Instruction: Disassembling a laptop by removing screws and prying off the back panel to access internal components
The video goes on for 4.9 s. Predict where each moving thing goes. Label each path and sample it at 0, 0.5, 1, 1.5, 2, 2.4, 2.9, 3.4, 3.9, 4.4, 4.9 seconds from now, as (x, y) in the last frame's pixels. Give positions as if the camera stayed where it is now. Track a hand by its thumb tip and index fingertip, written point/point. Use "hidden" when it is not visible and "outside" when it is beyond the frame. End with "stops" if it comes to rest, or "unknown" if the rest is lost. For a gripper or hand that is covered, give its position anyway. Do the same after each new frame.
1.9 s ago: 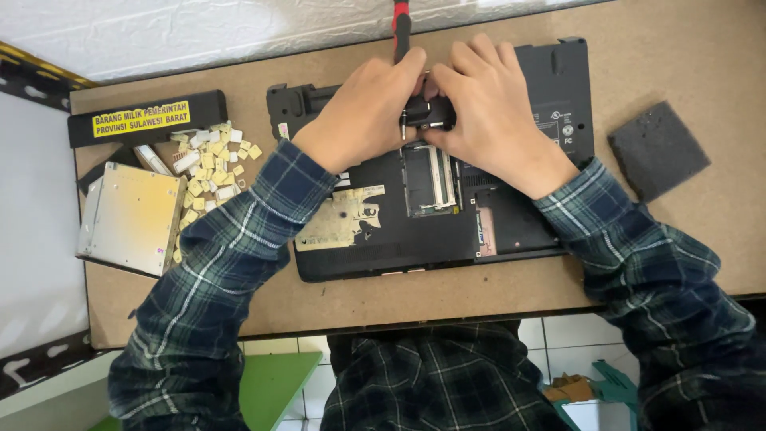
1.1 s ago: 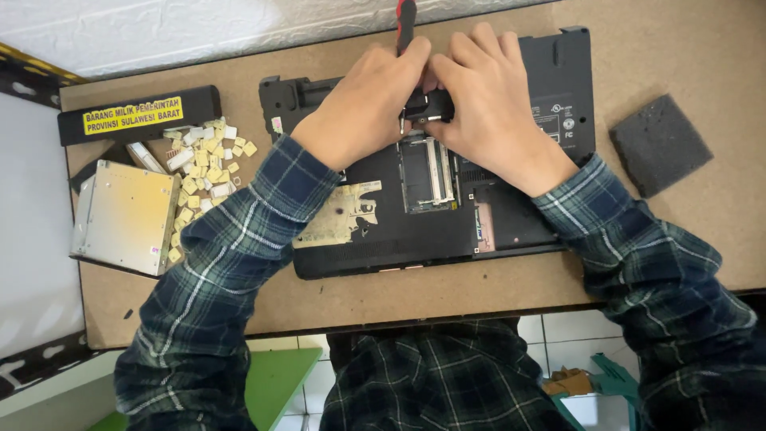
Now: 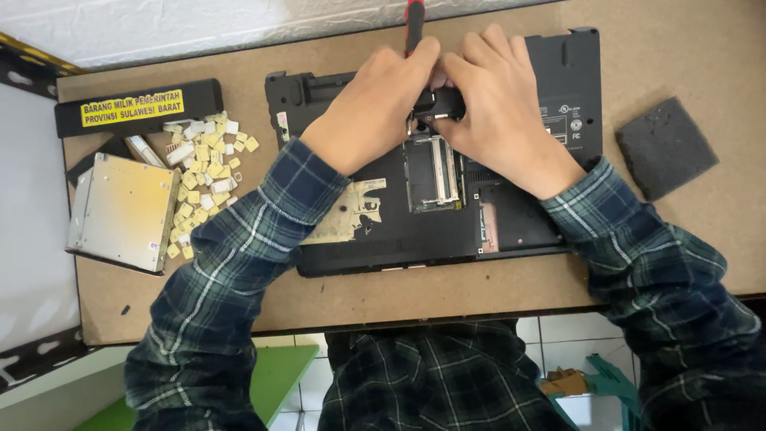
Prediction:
red and black screwdriver: (413, 50) (413, 50) (415, 47) (419, 45) (418, 46) (414, 46) (417, 39) (411, 40) (409, 38) (417, 33) (403, 36)
left hand: (400, 109)/(424, 83) (405, 115)/(423, 80) (407, 111)/(425, 80) (401, 107)/(426, 72) (399, 107)/(425, 70) (395, 97)/(426, 66) (397, 104)/(427, 65) (393, 109)/(423, 67) (404, 114)/(416, 78) (391, 97)/(431, 48) (418, 123)/(414, 66)
right hand: (436, 118)/(446, 87) (440, 117)/(442, 85) (433, 117)/(448, 84) (442, 114)/(450, 87) (438, 121)/(454, 85) (440, 118)/(453, 82) (438, 120)/(448, 78) (427, 159)/(437, 129) (426, 159)/(425, 119) (432, 147)/(435, 125) (433, 144)/(446, 130)

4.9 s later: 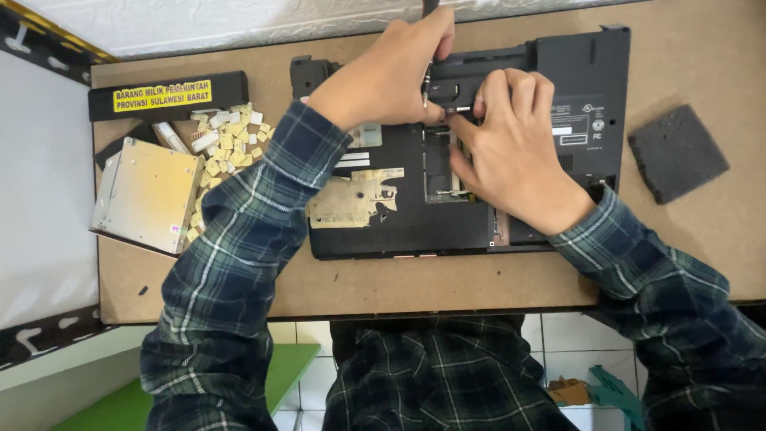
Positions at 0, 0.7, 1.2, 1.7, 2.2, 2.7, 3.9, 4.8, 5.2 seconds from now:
red and black screwdriver: (429, 34) (437, 39) (429, 29) (422, 35) (411, 40) (244, 175) (249, 205) stops
left hand: (438, 118)/(438, 62) (430, 120)/(437, 70) (429, 117)/(434, 62) (432, 112)/(434, 62) (434, 113)/(421, 78) (253, 222)/(262, 196) (432, 117)/(440, 70) (442, 121)/(463, 86) (439, 123)/(466, 83)
right hand: (452, 137)/(466, 125) (455, 130)/(456, 122) (449, 137)/(450, 120) (444, 141)/(445, 113) (447, 143)/(443, 108) (444, 141)/(444, 112) (451, 135)/(450, 109) (470, 131)/(458, 112) (456, 135)/(462, 124)

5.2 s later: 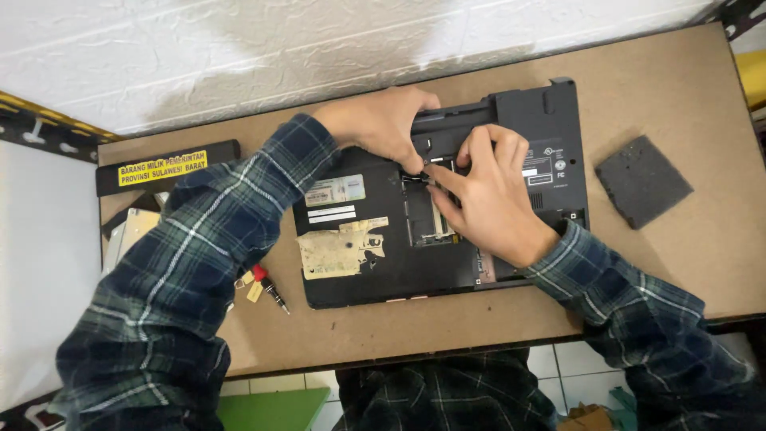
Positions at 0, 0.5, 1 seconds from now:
left hand: (414, 177)/(436, 138) (408, 121)/(428, 85) (357, 106)/(340, 60)
right hand: (431, 186)/(435, 176) (413, 176)/(398, 80) (403, 174)/(374, 80)

